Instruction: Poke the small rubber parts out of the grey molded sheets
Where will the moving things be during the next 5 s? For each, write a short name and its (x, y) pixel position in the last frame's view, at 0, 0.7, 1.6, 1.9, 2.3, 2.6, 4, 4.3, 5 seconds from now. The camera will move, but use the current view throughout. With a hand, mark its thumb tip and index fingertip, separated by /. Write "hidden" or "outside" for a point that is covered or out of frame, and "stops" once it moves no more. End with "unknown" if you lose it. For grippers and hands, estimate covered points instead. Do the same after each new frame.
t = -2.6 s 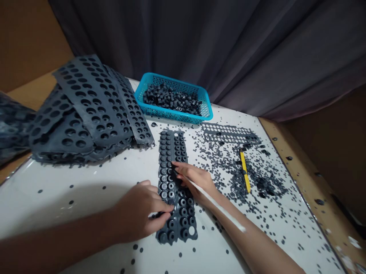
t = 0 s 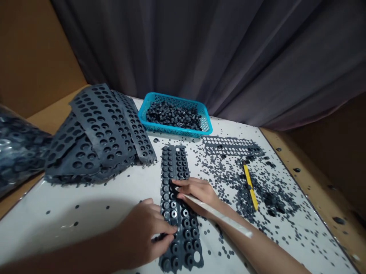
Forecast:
thin white poking stick: (215, 213) (205, 212) (203, 206) (210, 191) (205, 185) (207, 184) (202, 200) (204, 197) (205, 182)
right hand: (179, 196)/(180, 197) (180, 184)/(175, 182) (178, 182)/(172, 179) (184, 171)/(181, 174) (179, 176)/(180, 177) (179, 176)/(178, 178) (176, 177)/(178, 180) (175, 179)/(177, 179) (181, 165)/(180, 168)

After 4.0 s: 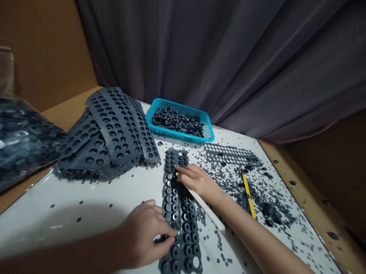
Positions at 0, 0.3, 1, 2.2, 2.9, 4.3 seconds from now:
thin white poking stick: (202, 204) (205, 201) (206, 186) (209, 176) (202, 187) (199, 173)
right hand: (179, 180)/(180, 183) (178, 182)/(179, 182) (184, 168)/(183, 171) (182, 169)/(182, 170) (182, 167)/(182, 171) (180, 161)/(180, 163)

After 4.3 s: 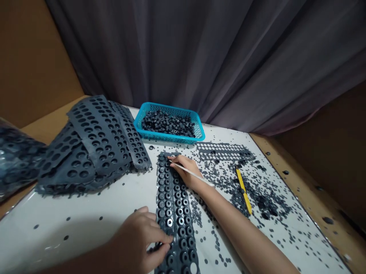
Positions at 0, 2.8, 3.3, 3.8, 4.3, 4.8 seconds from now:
thin white poking stick: (192, 174) (188, 162) (184, 168) (187, 158) (191, 164) (188, 173)
right hand: (172, 164)/(172, 166) (167, 158)/(167, 160) (165, 159)/(164, 161) (173, 151)/(172, 154) (167, 162)/(168, 164) (168, 161)/(167, 163)

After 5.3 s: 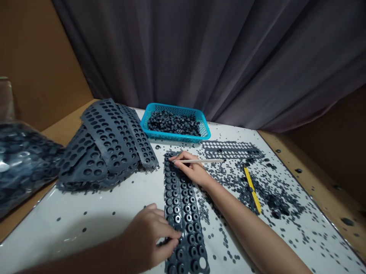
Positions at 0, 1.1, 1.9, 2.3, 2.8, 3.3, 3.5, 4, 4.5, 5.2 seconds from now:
thin white poking stick: (199, 161) (196, 175) (197, 168) (195, 178) (207, 165) (212, 154) (217, 152) (218, 169) (230, 172) (224, 177)
left hand: (174, 238)/(181, 243) (174, 238)/(181, 242) (175, 238)/(182, 242) (175, 238)/(182, 243) (173, 233)/(179, 235) (169, 169)/(169, 167) (174, 170)/(174, 168) (180, 168)/(176, 159) (178, 167)/(178, 164) (180, 169)/(179, 168)
right hand: (175, 161)/(177, 163) (174, 163)/(172, 166) (174, 170)/(175, 172) (173, 171)/(173, 174) (187, 153)/(185, 156) (189, 153)/(192, 157) (192, 153)/(195, 158) (189, 165)/(188, 163) (201, 158)/(201, 159) (190, 172)/(191, 172)

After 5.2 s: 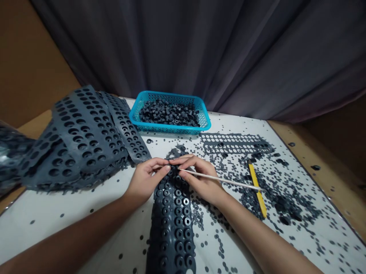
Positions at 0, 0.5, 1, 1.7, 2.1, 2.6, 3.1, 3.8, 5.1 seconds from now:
thin white poking stick: (221, 180) (226, 188) (225, 188) (225, 186) (225, 187) (225, 189) (229, 193) (228, 181) outside
grey molded rubber sheet with round parts: (173, 217) (172, 218) (172, 218) (171, 218) (172, 219) (173, 220) (172, 217) (168, 210) (168, 210)
left hand: (170, 167)/(170, 166) (171, 168)/(170, 167) (172, 167)/(170, 168) (171, 167)/(170, 169) (171, 168)/(170, 169) (172, 167)/(170, 169) (169, 167)/(170, 166) (172, 179)/(177, 154) outside
right hand: (180, 172)/(181, 172) (181, 173)/(180, 174) (180, 173)/(180, 174) (180, 174)/(179, 174) (181, 173)/(181, 174) (181, 174)/(181, 176) (188, 165)/(187, 164) (186, 165)/(185, 168) outside

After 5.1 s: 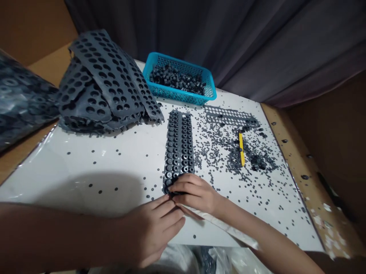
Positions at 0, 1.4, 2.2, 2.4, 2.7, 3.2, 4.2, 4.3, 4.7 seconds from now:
thin white poking stick: (217, 224) (221, 213) (211, 225) (214, 219) (217, 209) (215, 219) (223, 192) (221, 194) (216, 197)
left hand: (169, 246)/(186, 221) (167, 249)/(184, 225) (163, 253)/(184, 227) (164, 254)/(185, 228) (164, 248)/(184, 226) (165, 252)/(186, 227) (171, 246)/(187, 227) (170, 244)/(186, 223) (167, 239)/(185, 210)
right hand: (176, 205)/(174, 203) (180, 203)/(178, 201) (175, 201)/(176, 202) (180, 190)/(178, 193) (179, 196)/(175, 192) (177, 192)/(175, 194) (191, 165)/(190, 164) (184, 174)/(183, 172) (177, 184)/(176, 182)

